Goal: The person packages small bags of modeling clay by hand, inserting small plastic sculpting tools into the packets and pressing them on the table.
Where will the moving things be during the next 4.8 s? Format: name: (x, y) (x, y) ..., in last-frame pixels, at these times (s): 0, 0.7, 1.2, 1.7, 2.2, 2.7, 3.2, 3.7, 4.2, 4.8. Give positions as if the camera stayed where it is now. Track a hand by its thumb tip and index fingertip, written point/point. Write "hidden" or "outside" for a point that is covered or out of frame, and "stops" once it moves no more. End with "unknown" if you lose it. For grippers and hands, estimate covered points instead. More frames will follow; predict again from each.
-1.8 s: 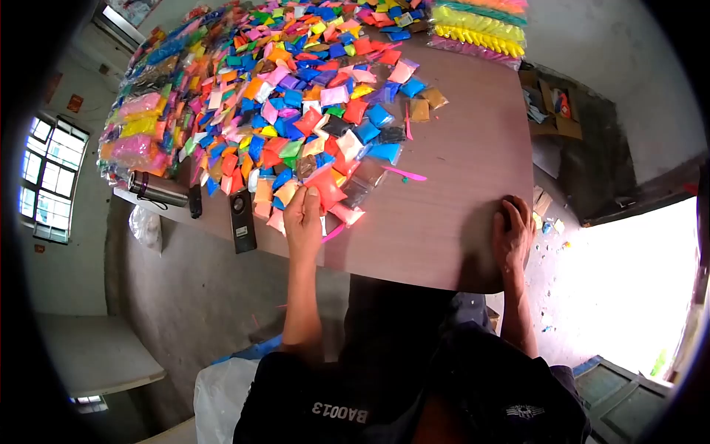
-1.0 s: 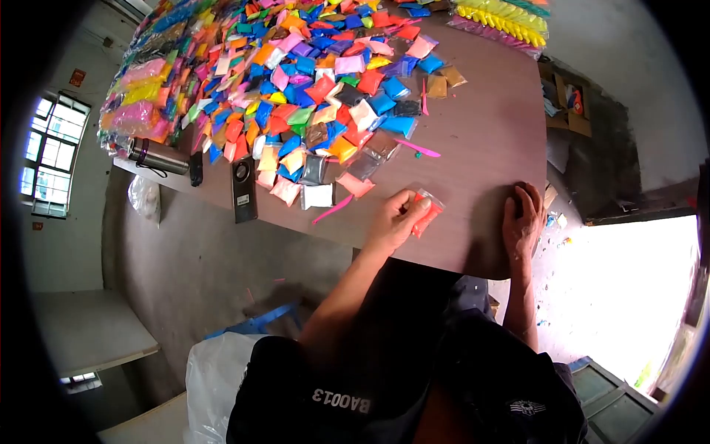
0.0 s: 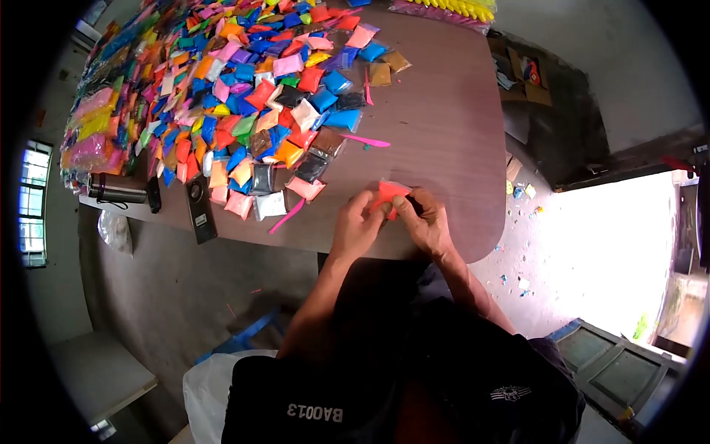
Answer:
red-orange clay packet: (392, 198) (391, 204) (390, 207) (391, 214) (391, 203) (401, 197) (404, 194) (400, 200) (395, 211) (394, 221)
right hand: (396, 204)/(398, 204) (395, 206)/(399, 202) (396, 204)/(403, 209) (397, 208)/(399, 209) (407, 202)/(401, 195) (415, 197)/(412, 194) (415, 203)/(414, 197) (414, 203)/(411, 202) (408, 207)/(403, 204) (405, 211)/(401, 205)

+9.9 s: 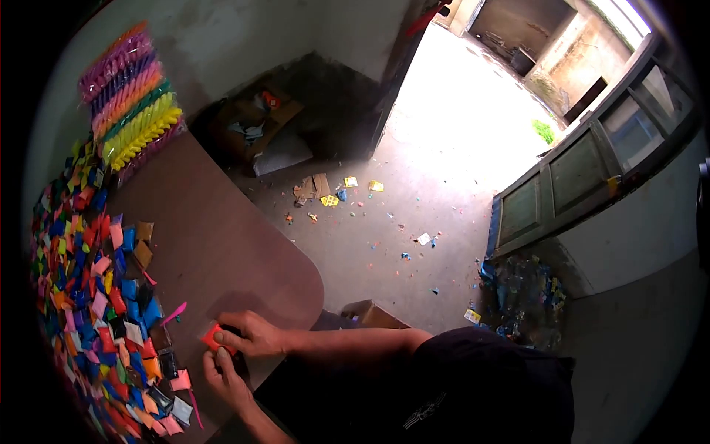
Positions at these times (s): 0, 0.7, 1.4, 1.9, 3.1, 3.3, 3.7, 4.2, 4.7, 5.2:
red-orange clay packet: (215, 339) (222, 343) (222, 350) (227, 351) (219, 340) (219, 337) (218, 335) (219, 340) (224, 344) (220, 348)

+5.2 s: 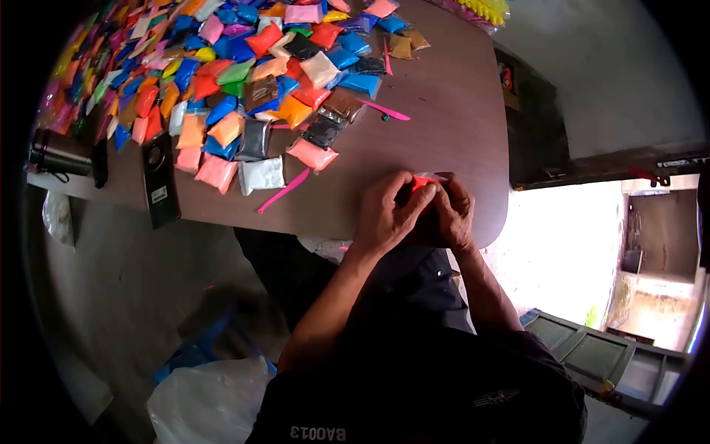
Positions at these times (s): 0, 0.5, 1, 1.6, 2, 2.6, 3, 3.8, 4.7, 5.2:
left hand: (430, 187)/(421, 189) (421, 180)/(415, 179) (423, 181)/(415, 187) (430, 182)/(425, 186) (424, 183)/(417, 186) (425, 190)/(423, 182) (420, 193)/(418, 182) (424, 187)/(423, 182) (414, 177)/(412, 180) (420, 181)/(421, 182)

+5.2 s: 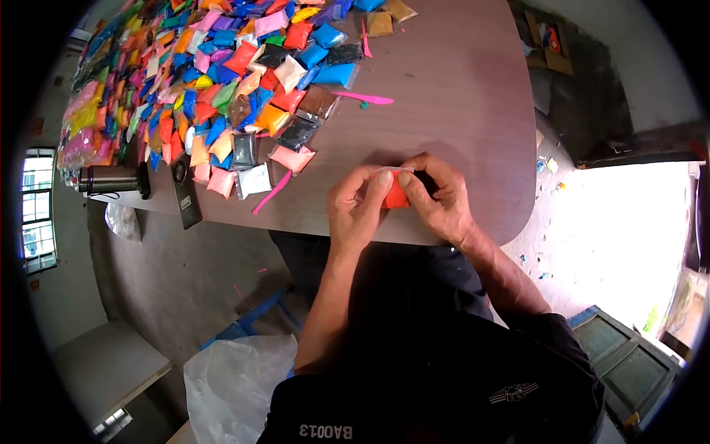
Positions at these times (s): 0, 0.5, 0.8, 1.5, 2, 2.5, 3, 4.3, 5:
red-orange clay packet: (395, 189) (395, 175) (396, 176) (395, 178) (399, 173) (401, 172) (404, 169) (403, 174) (395, 190)
left hand: (387, 175)/(393, 174) (387, 173)/(384, 177) (393, 175)/(390, 175) (397, 181)/(393, 180) (402, 182)/(394, 183) (404, 185)/(395, 176) (407, 187)/(399, 169) (393, 178)/(391, 175) (381, 172)/(385, 174)
right hand: (403, 178)/(402, 169) (405, 174)/(404, 165) (405, 173)/(403, 166) (409, 172)/(404, 166) (412, 166)/(408, 159) (411, 163)/(405, 159) (419, 159)/(412, 154) (409, 167)/(406, 161) (399, 177)/(399, 170)

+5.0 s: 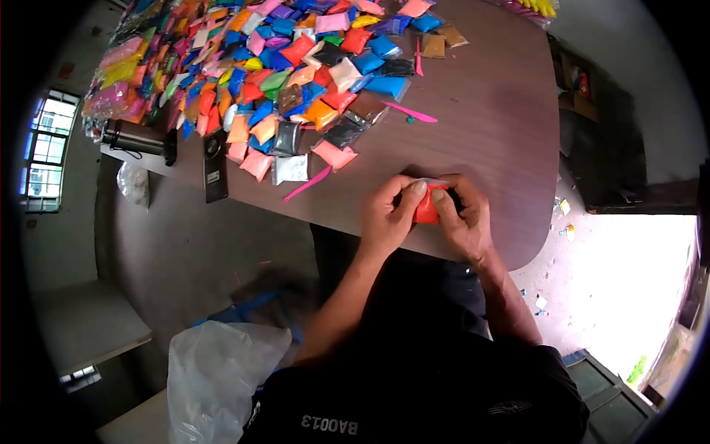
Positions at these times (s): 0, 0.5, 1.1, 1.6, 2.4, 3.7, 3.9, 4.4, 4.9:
red-orange clay packet: (428, 202) (465, 209) (473, 207) (473, 207) (473, 207) (473, 210) stops
pink plastic sculpting knife: (308, 184) (308, 184) (312, 186) (314, 191) (400, 207) (475, 185) stops
left hand: (421, 183)/(422, 186) (337, 197)/(331, 190) (302, 192)/(299, 187) (307, 200)/(302, 199) (391, 210)/(395, 200) (469, 180)/(466, 180) (468, 189)/(464, 191) (468, 192)/(464, 193) (469, 187)/(464, 186)
right hand: (435, 191)/(435, 185) (473, 201)/(474, 186) (491, 211)/(494, 200) (493, 215)/(493, 206) (503, 230)/(498, 214) unknown

